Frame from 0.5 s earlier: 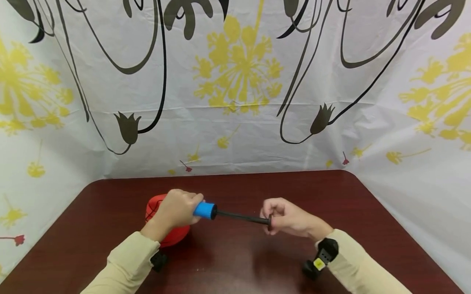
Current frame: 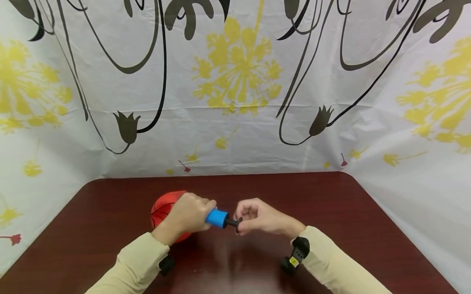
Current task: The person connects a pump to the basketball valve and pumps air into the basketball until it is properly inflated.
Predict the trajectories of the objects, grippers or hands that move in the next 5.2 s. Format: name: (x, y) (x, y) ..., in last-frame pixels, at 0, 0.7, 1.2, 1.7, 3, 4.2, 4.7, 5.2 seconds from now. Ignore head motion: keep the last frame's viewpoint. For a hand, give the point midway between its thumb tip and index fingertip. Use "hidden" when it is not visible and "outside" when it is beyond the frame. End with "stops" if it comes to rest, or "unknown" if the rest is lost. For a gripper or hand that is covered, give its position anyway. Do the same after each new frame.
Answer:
right hand: (246, 226) (247, 221) (278, 228) (263, 223) (247, 219) (278, 227) (257, 229) (255, 230)

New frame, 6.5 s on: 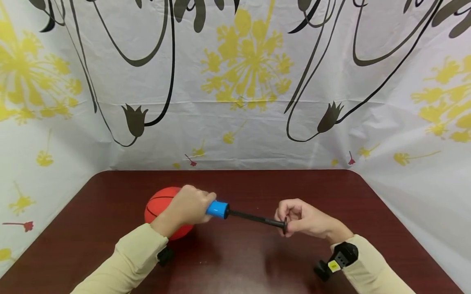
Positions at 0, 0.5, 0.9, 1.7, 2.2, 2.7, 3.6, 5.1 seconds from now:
blue hand pump with black plunger: (216, 209) (223, 218) (217, 210) (219, 211) (224, 211) (225, 212) (225, 217) (225, 212)
right hand: (286, 226) (252, 227) (280, 222) (278, 225) (267, 219) (256, 219) stops

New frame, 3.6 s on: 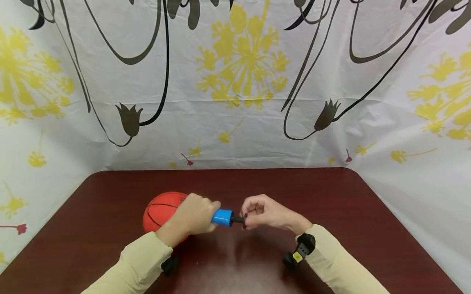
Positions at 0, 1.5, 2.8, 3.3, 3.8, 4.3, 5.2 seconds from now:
blue hand pump with black plunger: (222, 217) (221, 212) (222, 206) (213, 208) (219, 210) (213, 210) (219, 214)
small orange-red basketball: (168, 218) (170, 215) (162, 209) (162, 216) (168, 213) (155, 212) (165, 208)
left hand: (218, 217) (219, 212) (218, 207) (214, 210) (219, 210) (212, 211) (215, 215)
right hand: (251, 221) (250, 218) (261, 212) (281, 221) (249, 217) (259, 218) (248, 223)

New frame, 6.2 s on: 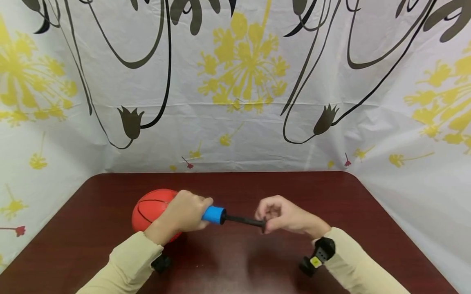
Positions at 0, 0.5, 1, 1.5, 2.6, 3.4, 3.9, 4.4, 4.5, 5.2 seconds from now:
blue hand pump with black plunger: (213, 214) (224, 228) (213, 217) (223, 214) (214, 217) (225, 219) (223, 221) (231, 224) stops
small orange-red basketball: (158, 216) (169, 216) (155, 213) (163, 213) (158, 217) (169, 223) (171, 224) (179, 218) (178, 217) (180, 230)
left hand: (212, 214) (220, 225) (213, 217) (220, 214) (214, 218) (224, 221) (222, 224) (227, 224) stops
right hand: (269, 226) (252, 237) (283, 227) (257, 218) (271, 224) (277, 224) (288, 231) unknown

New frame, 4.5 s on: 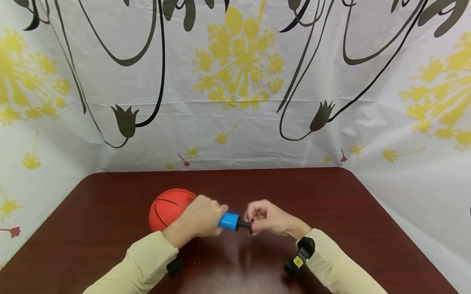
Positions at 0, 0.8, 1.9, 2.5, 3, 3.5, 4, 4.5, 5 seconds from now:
blue hand pump with black plunger: (228, 220) (231, 220) (217, 218) (229, 221) (221, 213) (218, 212) (225, 211) (223, 215) (222, 214)
small orange-red basketball: (174, 216) (177, 229) (162, 226) (173, 221) (165, 219) (168, 223) (173, 209) (165, 214) (168, 219)
right hand: (256, 230) (262, 224) (276, 224) (261, 224) (272, 217) (281, 218) (255, 218) (285, 221) (273, 218)

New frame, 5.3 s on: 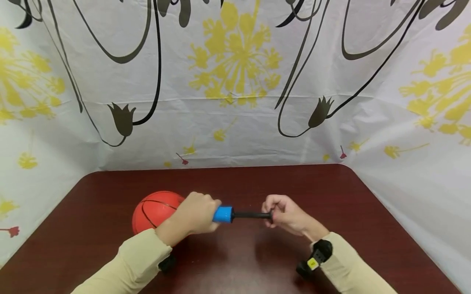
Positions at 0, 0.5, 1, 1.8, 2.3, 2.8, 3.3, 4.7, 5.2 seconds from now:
blue hand pump with black plunger: (222, 214) (224, 213) (229, 217) (228, 216) (217, 213) (228, 219) (232, 213) (215, 211) (216, 211)
small orange-red basketball: (159, 219) (169, 221) (171, 228) (171, 223) (157, 221) (167, 213) (180, 219) (157, 219) (161, 224)
right hand: (274, 216) (277, 216) (259, 218) (258, 217) (286, 215) (267, 223) (264, 216) (274, 214) (275, 216)

